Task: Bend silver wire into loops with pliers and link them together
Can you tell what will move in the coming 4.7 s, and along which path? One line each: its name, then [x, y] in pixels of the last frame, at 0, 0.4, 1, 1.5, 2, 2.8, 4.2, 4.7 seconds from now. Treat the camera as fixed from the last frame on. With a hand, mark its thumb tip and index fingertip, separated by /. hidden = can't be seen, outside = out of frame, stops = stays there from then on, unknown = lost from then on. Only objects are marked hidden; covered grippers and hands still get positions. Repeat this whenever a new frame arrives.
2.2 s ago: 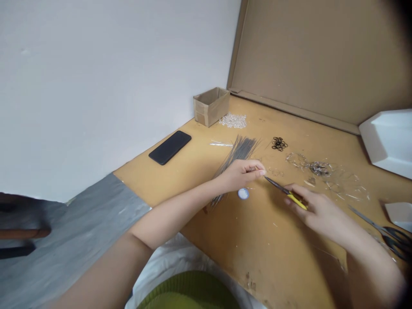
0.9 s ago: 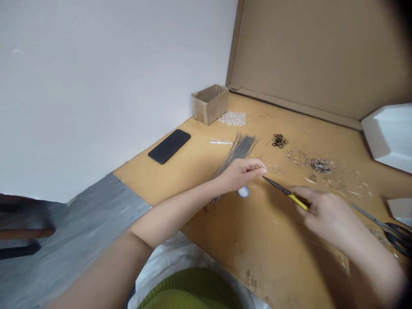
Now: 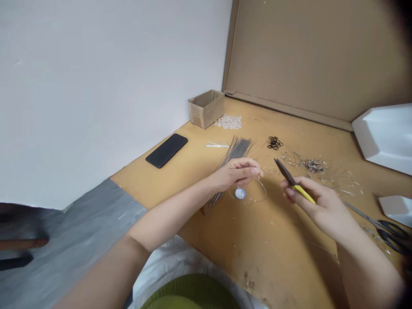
yellow-handled pliers: [294, 185] [289, 182] [284, 180] [283, 180] [301, 173] [294, 178] [305, 195] [317, 200]
linked silver wire loops: [257, 189] [263, 186] [267, 189] [268, 186] [268, 185] [266, 181] [267, 181] [270, 184]
left hand: [259, 171]/[259, 175] [264, 178]/[263, 181] [267, 181]/[267, 188] [269, 182]/[269, 187] [266, 176]/[268, 175] [263, 175]/[262, 183] [263, 181]/[260, 182] [263, 179]/[260, 180]
right hand: [286, 190]/[282, 187] [276, 191]/[275, 184] [270, 189]/[271, 182] [268, 189]/[271, 181] [281, 180]/[287, 174] [276, 182]/[280, 176] [302, 204]/[295, 196] [306, 207]/[299, 199]

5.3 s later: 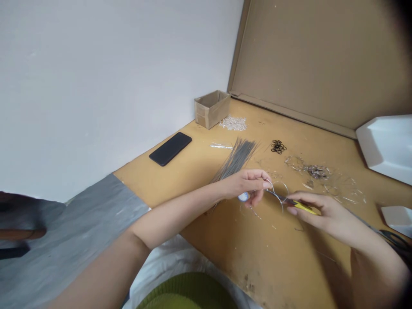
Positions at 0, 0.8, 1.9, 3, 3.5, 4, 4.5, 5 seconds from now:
yellow-handled pliers: [294, 203] [293, 204] [297, 204] [291, 201] [284, 198] [288, 198] stops
linked silver wire loops: [277, 193] [277, 196] [276, 194] [268, 190] [269, 190] [272, 201] stops
left hand: [273, 187]/[269, 187] [273, 188]/[269, 189] [274, 187]/[269, 189] [269, 183]/[266, 187] [270, 182]/[266, 185] [273, 186]/[272, 195] [271, 186]/[271, 195] [274, 189]/[268, 192]
right hand: [288, 211]/[283, 206] [286, 210]/[282, 209] [290, 211]/[284, 207] [290, 206]/[285, 196] [285, 199]/[282, 191] [277, 191]/[275, 206] [277, 190]/[271, 202] [278, 189]/[268, 199]

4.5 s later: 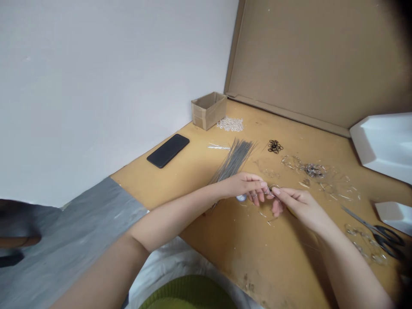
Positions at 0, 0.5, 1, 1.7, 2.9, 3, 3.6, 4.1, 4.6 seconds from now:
linked silver wire loops: [268, 199] [267, 200] [259, 194] [259, 183] [253, 192] [254, 194] [253, 195] stops
left hand: [267, 186]/[268, 194] [270, 188]/[265, 192] [260, 179]/[258, 183] [255, 169]/[253, 176] [253, 170]/[251, 177] [256, 174]/[253, 177] [254, 192]/[259, 173] [253, 192]/[256, 180] [253, 192]/[257, 180]
right hand: [273, 189]/[268, 201] [274, 188]/[265, 198] [278, 191]/[266, 193] [277, 189]/[269, 189] [258, 197]/[257, 201] [258, 197]/[258, 200] [260, 197]/[259, 200] [256, 198]/[257, 203] [258, 198]/[257, 204]

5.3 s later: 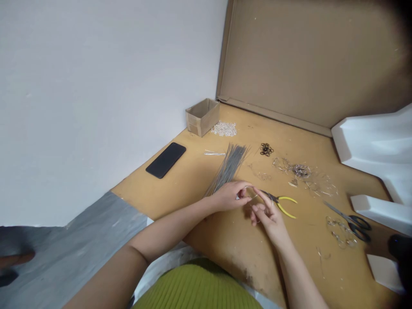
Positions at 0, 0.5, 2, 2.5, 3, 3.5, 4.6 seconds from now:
linked silver wire loops: [250, 199] [245, 203] [228, 179] [238, 209] [238, 211] [237, 212] [236, 206]
short silver wire piece: [216, 154] [216, 154] [216, 154] [216, 154] [215, 151] [248, 159] [240, 166]
left hand: [250, 200]/[254, 189] [250, 188]/[246, 190] [227, 167]/[224, 171] [243, 198]/[238, 199] [244, 201]/[239, 201] [244, 194]/[242, 196] [242, 178]/[242, 181]
right hand: [254, 206]/[254, 190] [252, 206]/[250, 202] [245, 164]/[242, 166] [215, 154]/[216, 149] [214, 150]/[215, 146] [246, 168]/[246, 169] [276, 197]/[272, 187]

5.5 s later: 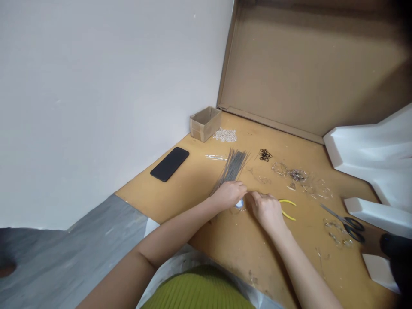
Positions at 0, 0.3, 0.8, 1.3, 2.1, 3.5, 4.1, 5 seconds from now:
short silver wire piece: [248, 191] [250, 191] [251, 191] [252, 192] [254, 195] [252, 197] [244, 189] [240, 193]
right hand: [254, 197]/[253, 202] [254, 196]/[254, 197] [256, 195]/[256, 195] [255, 194]/[252, 194] [255, 196]/[253, 197] [280, 207]/[275, 194] [279, 204]/[280, 199] [273, 194]/[271, 191]

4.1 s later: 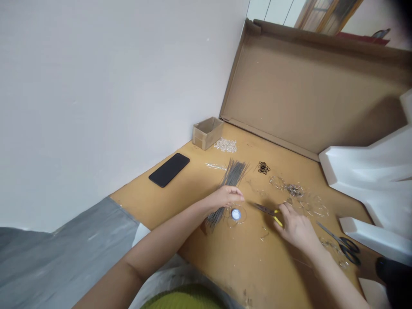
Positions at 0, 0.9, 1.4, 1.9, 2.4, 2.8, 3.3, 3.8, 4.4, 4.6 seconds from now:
yellow-handled pliers: [273, 214] [267, 210] [265, 210] [268, 218] [271, 218] [270, 217] [270, 221] [276, 219] [272, 220] [265, 219]
short silver wire piece: [245, 202] [243, 206] [242, 207] [245, 215] [246, 210] [246, 211] [248, 211] [243, 208] [249, 204] [249, 204]
left hand: [247, 200]/[242, 201] [244, 205]/[240, 205] [244, 206]/[240, 206] [245, 214]/[243, 216] [246, 208]/[243, 208] [246, 209]/[243, 210] [245, 210]/[244, 213] [245, 201]/[241, 201] stops
right hand: [276, 218]/[277, 214] [271, 208]/[269, 205] [270, 209]/[268, 205] [272, 220]/[275, 223] [271, 224]/[279, 224] [270, 223]/[277, 222] [271, 222]/[281, 228] [277, 221]/[283, 227] [279, 220]/[277, 212] [277, 217]/[268, 211]

